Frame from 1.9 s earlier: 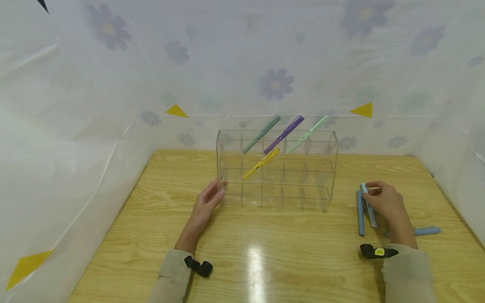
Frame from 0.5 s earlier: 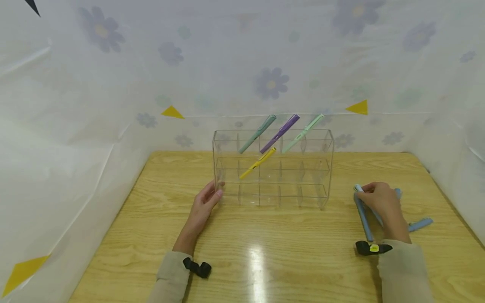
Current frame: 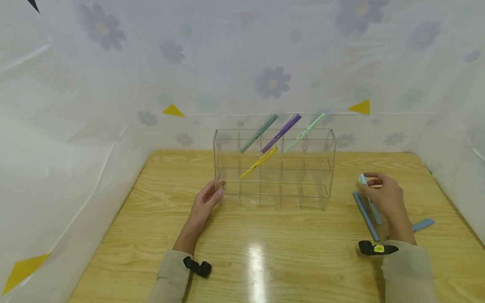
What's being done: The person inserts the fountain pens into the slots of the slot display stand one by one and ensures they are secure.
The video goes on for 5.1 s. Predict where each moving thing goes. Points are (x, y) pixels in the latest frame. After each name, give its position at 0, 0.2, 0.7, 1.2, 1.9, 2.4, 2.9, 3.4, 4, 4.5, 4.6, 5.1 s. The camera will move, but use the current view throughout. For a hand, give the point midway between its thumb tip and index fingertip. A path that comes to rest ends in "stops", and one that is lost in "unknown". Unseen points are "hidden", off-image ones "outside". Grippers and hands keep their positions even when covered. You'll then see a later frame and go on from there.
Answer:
pale blue fountain pen: (371, 200) (368, 197) (360, 187) (343, 178) (314, 150) (296, 153) (281, 161) stops
right hand: (364, 179) (365, 174) (363, 164) (352, 156) (334, 134) (315, 140) (299, 148) (299, 150) (302, 150) (313, 150) (315, 151) (342, 159)

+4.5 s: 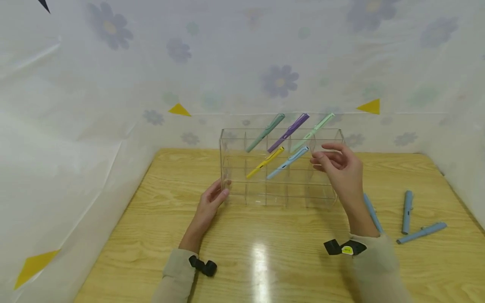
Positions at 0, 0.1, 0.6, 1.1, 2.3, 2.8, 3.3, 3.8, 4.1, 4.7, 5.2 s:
slate blue fountain pen: (374, 216) (374, 216) (374, 216) (374, 216) (375, 221) (375, 212) (374, 212) (375, 211) (365, 201) (363, 189) (359, 179)
right hand: (321, 151) (323, 151) (350, 160) (363, 173) (364, 198) (368, 185) (364, 186) (365, 184) (368, 178) (374, 168) (377, 161)

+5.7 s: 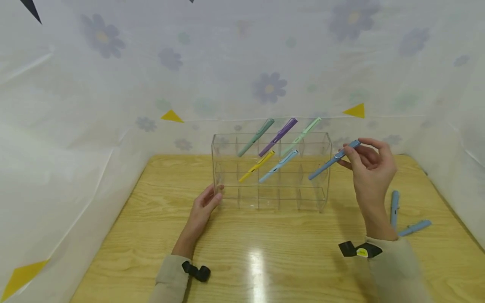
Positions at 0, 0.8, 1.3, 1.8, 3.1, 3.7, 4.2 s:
slate blue fountain pen: (334, 160) (305, 160) (300, 165) stops
right hand: (355, 145) (323, 147) (314, 151) (317, 153) (359, 166) (389, 172) (396, 186)

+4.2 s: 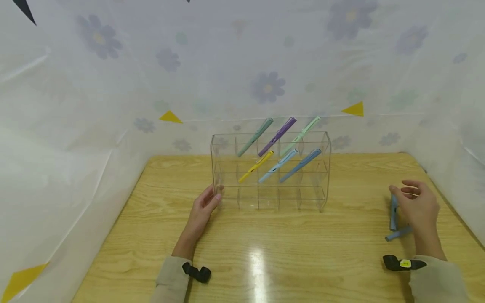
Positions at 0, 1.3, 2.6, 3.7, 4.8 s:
slate blue fountain pen: (394, 210) (397, 201) (355, 180) (283, 169) (255, 187)
right hand: (396, 185) (396, 183) (368, 163) (301, 155) (264, 178)

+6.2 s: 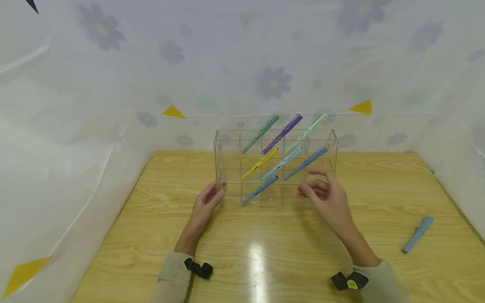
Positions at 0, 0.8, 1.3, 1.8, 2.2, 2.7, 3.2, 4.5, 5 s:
slate blue fountain pen: (418, 235) (418, 235) (418, 235) (418, 235) (421, 237) (427, 241) (418, 232) (360, 184) (329, 171)
right hand: (307, 180) (406, 192) unknown

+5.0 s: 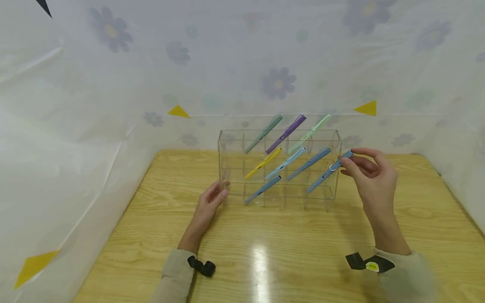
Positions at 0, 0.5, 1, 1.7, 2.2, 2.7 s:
slate blue fountain pen: (330, 172) (302, 173) (289, 181) (281, 187) (282, 188) hidden
right hand: (350, 156) (321, 161) (303, 169) (294, 178) (298, 179) unknown

